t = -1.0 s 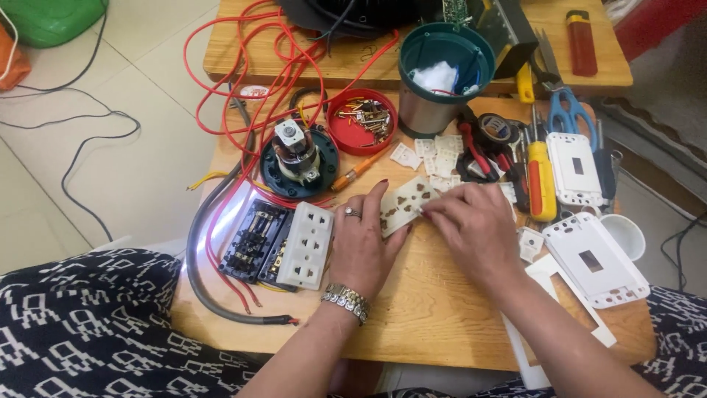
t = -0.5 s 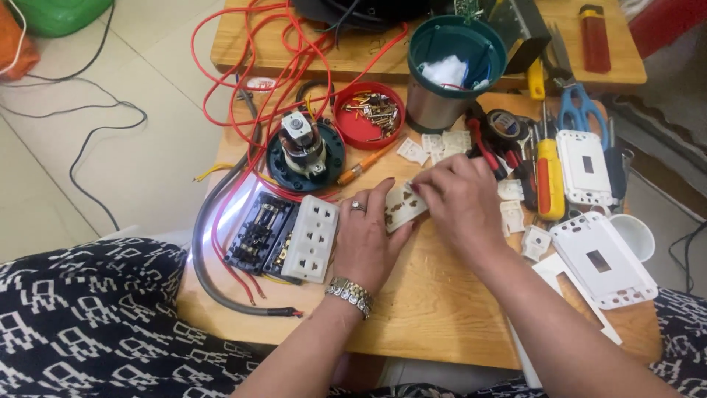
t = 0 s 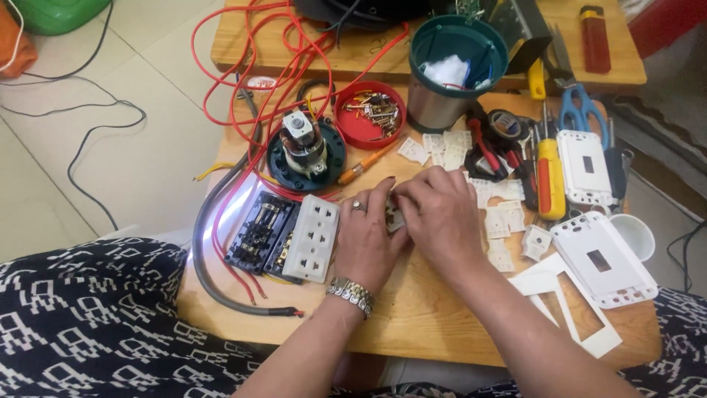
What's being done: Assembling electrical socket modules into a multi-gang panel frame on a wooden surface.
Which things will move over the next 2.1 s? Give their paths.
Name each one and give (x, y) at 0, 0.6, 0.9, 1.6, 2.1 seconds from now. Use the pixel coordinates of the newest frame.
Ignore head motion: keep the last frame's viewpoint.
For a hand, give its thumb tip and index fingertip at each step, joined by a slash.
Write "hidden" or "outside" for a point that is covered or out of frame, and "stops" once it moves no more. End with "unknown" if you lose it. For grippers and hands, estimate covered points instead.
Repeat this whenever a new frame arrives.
right hand: (402, 198)/(398, 195) (424, 210)/(422, 205) (405, 201)/(411, 199) (412, 212)/(418, 215) (412, 212)/(417, 214)

